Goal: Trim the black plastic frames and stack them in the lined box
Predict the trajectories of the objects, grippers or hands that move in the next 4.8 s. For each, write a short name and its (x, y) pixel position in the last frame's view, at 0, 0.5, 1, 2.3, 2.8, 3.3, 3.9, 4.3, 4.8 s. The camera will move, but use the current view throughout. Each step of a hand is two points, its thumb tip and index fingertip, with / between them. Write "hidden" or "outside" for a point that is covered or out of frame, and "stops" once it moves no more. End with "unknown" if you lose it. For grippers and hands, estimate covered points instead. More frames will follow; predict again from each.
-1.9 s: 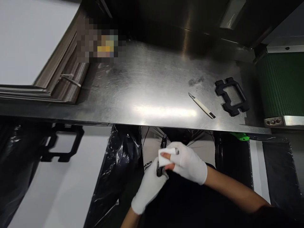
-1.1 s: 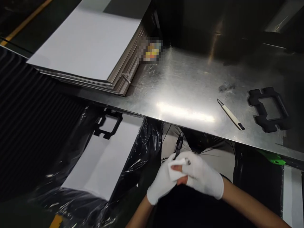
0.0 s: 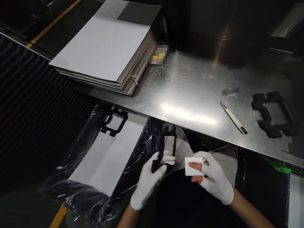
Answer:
black plastic frame: (165, 148) (126, 136) hidden hidden (135, 128) stops
black plastic frame: (274, 115) (274, 115) (274, 115) (276, 111) (197, 124) (195, 145) (194, 162) (199, 162) (199, 161)
white sponge block: (193, 167) (195, 165) (194, 152) (151, 65) (150, 69) stops
slim utility knife: (234, 118) (234, 118) (234, 118) (234, 118) (234, 118) (227, 112) (196, 174) (194, 173) (194, 172)
left hand: (166, 165)/(168, 155) (116, 133)/(120, 138) unknown
right hand: (194, 177)/(189, 162) (197, 173)/(192, 163) (195, 161)/(191, 149) (262, 127)/(265, 119) (200, 152)/(201, 146) (231, 116)/(230, 115) (196, 175)/(197, 184) (195, 173)/(195, 180) (196, 172)/(196, 181)

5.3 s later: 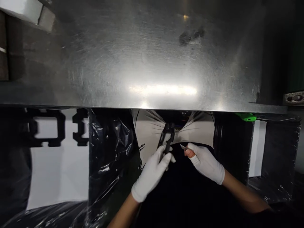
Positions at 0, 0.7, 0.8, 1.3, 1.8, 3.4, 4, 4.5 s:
black plastic frame: (167, 142) (159, 144) (159, 145) (159, 145) (158, 148) (120, 105) (173, 68) (181, 69)
slim utility knife: (185, 148) (175, 156) (176, 157) (178, 154) (188, 145) (204, 129) (172, 101) (187, 84)
left hand: (171, 153)/(172, 152) (173, 154)/(167, 158) (172, 154)/(166, 161) (174, 153)/(166, 162) (143, 143)/(162, 158) (121, 152)/(128, 145) (171, 87)/(171, 96) (178, 96)/(175, 101)
right hand: (185, 149)/(187, 158) (177, 157)/(180, 161) (177, 157)/(180, 163) (180, 154)/(184, 163) (189, 147)/(187, 154) (206, 131)/(203, 143) (179, 101)/(178, 101) (190, 88)/(188, 89)

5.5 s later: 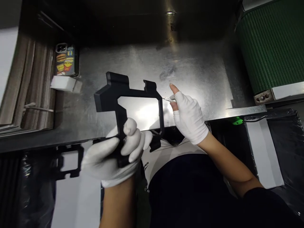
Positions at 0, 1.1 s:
black plastic frame: (133, 115) (131, 133)
slim utility knife: (170, 101) (177, 106)
left hand: (112, 142)/(127, 137) (98, 166)/(113, 158)
right hand: (170, 101)/(168, 88) (165, 113)/(151, 117)

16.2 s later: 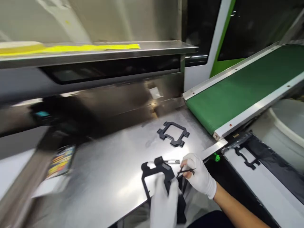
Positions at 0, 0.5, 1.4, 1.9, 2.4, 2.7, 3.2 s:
black plastic frame: (161, 187) (160, 208) outside outside outside stops
slim utility knife: (171, 161) (171, 161) (157, 185) outside outside outside outside
black plastic sprue scrap: (186, 171) outside hidden hidden hidden hidden hidden
right hand: (184, 177)/(180, 169) outside (169, 186)/(173, 191) outside outside outside outside

